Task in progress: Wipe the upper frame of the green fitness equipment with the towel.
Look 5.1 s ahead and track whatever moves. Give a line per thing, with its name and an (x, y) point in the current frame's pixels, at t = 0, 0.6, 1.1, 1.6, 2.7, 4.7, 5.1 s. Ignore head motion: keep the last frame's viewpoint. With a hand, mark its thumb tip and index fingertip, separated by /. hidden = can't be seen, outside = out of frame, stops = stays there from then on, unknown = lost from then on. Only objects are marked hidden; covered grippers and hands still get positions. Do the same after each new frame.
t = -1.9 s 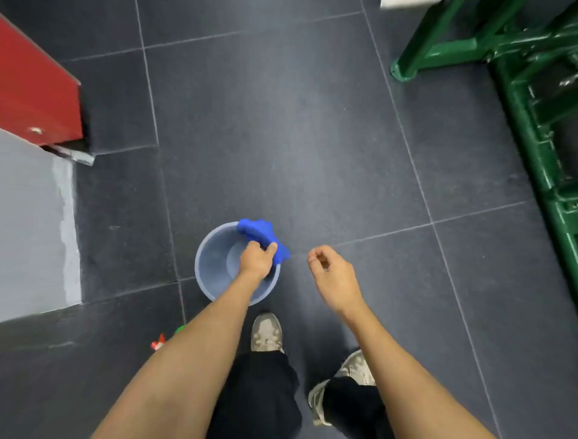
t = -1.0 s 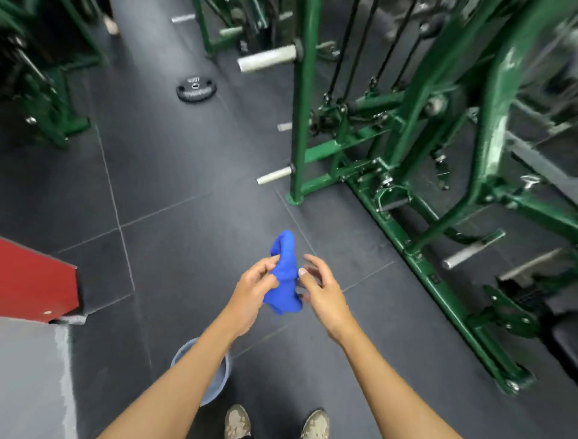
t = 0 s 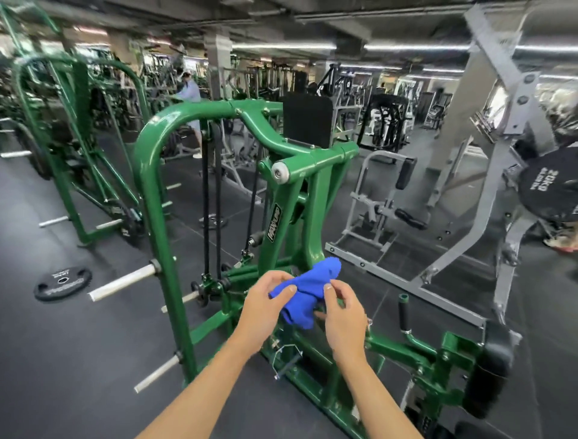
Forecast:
blue towel: (306, 291) (310, 164) (307, 155) (328, 151) (335, 148) (310, 178) (305, 187)
left hand: (294, 289)/(293, 283) (295, 167)/(294, 162) (294, 157)/(293, 149) (302, 153)/(304, 153) (295, 158)/(300, 153) stops
right hand: (330, 287)/(325, 282) (326, 164)/(325, 160) (312, 154)/(313, 141) (319, 156)/(311, 151) (326, 147)/(333, 144) (304, 182)/(309, 169) (292, 191)/(309, 179)

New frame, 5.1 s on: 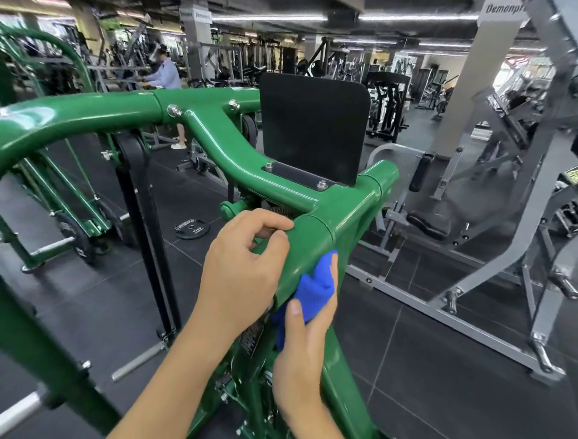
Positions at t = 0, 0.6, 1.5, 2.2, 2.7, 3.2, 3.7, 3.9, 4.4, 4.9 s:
blue towel: (312, 291) (322, 287) (302, 196) (282, 297) (269, 327) (265, 320) (263, 327) (288, 335) (264, 329) (261, 326)
left hand: (280, 234)/(295, 228) (279, 233)/(294, 227) (230, 221)/(241, 210) (229, 274)/(241, 284) (259, 346)/(255, 322) (238, 273)/(237, 249) (240, 317)/(233, 304) (278, 339)/(268, 330) (244, 305)/(239, 292) (240, 317)/(235, 298)
right hand: (282, 304)/(320, 265) (337, 255)/(311, 248) (270, 217)/(278, 248) (261, 321)/(290, 278) (241, 365)/(272, 303) (274, 317)/(296, 302) (295, 311)/(299, 311) (300, 314)/(303, 309) (295, 323)/(291, 292) (251, 322)/(271, 300)

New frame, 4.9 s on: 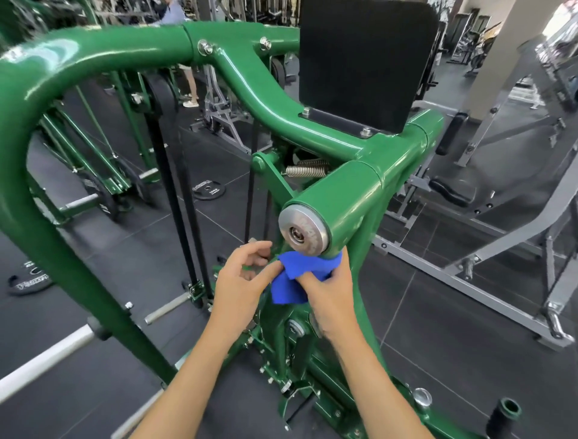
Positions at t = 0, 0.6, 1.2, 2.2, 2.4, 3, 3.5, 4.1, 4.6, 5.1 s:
blue towel: (300, 273) (290, 300) (289, 304) (283, 298) (288, 288) (289, 271) (290, 237) (301, 208) (279, 282) (269, 299)
left hand: (278, 265)/(273, 247) (273, 302)/(266, 306) (267, 319)/(270, 308) (268, 318)/(264, 287) (282, 299)/(270, 266) (299, 280)/(299, 238) (303, 207)/(315, 194) (303, 172)/(321, 166) (282, 260)/(302, 242) (266, 300)/(284, 282)
right hand: (290, 269)/(308, 250) (285, 302)/(296, 285) (278, 301)/(301, 285) (283, 302)/(304, 278) (288, 307)/(307, 269) (310, 298)/(318, 273) (308, 286)/(325, 263) (301, 267)/(328, 256) (303, 265)/(330, 256) (295, 261)/(333, 254)

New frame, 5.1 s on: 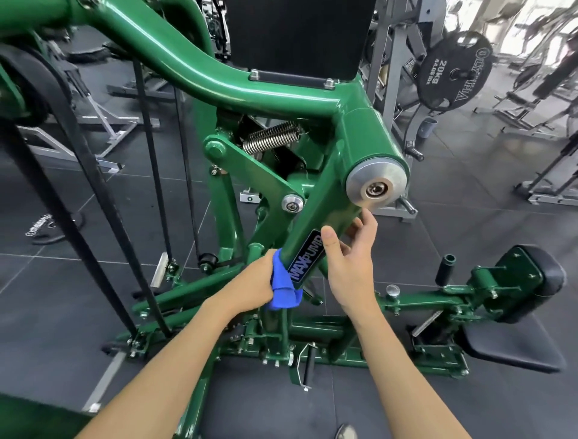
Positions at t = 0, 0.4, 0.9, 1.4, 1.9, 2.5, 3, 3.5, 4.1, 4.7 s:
blue towel: (283, 284) (294, 279) (253, 216) (268, 231) (252, 186) (228, 150) (267, 177) (274, 223) (278, 227) (262, 245)
left hand: (280, 287)/(288, 261) (281, 284)/(298, 248) (245, 226)/(255, 212) (260, 242)/(266, 233) (248, 180)/(247, 174) (240, 167)/(240, 149) (294, 200)/(304, 192) (264, 231)/(264, 213) (286, 236)/(268, 214) (261, 249)/(251, 237)

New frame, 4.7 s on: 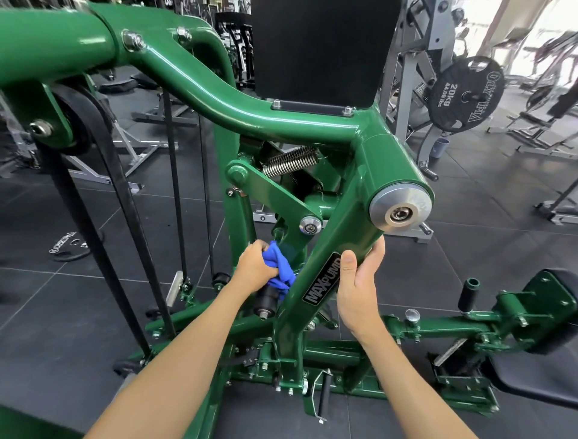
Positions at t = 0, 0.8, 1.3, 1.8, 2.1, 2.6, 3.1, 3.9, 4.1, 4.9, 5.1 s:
blue towel: (278, 266) (274, 279) (271, 278) (279, 283) (286, 308) (280, 334) (292, 346) (310, 322) (299, 337) (301, 355) (303, 348)
left hand: (277, 270)/(267, 258) (280, 285)/(282, 285) (277, 280)/(281, 282) (274, 288)/(283, 277) (290, 321)/(291, 303) (287, 343)/(287, 327) (286, 352)/(289, 342) (309, 335)/(311, 340) (304, 347)/(289, 354) (307, 381)/(297, 368) (293, 381)/(290, 368)
right hand: (349, 250)/(374, 228) (349, 251)/(375, 230) (351, 251)/(375, 228) (349, 251)/(375, 231) (353, 258)/(369, 231) (326, 361)/(320, 363) (325, 362)/(317, 355) (321, 315)/(323, 304) (314, 326)/(300, 320) (314, 361)/(295, 333) (311, 356)/(295, 330)

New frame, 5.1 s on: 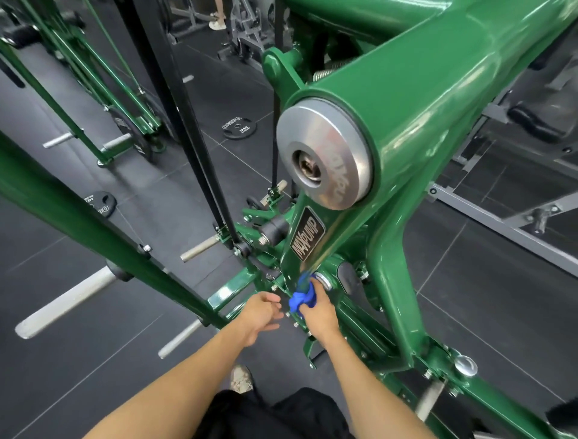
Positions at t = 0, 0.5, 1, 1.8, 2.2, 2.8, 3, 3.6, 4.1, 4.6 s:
blue towel: (303, 297) (324, 269) (345, 275) (388, 306) (395, 311) (455, 192) (509, 121) (443, 159) (462, 114) (467, 101)
left hand: (274, 313)/(279, 303) (298, 288)/(305, 277) (335, 298)/(331, 280) (375, 281)/(398, 265) (393, 285)/(421, 261) (402, 212)/(412, 195) (418, 175)/(428, 163) (403, 210)/(395, 196) (376, 247)/(369, 236) (365, 280)/(362, 269)
right hand: (303, 308)/(308, 278) (330, 277)/(323, 236) (340, 286)/(348, 267) (404, 302)/(406, 264) (397, 300)/(399, 256) (467, 196)/(494, 184) (465, 138)/(533, 89) (459, 141)/(466, 114) (396, 125)/(508, 75) (397, 116)/(512, 67)

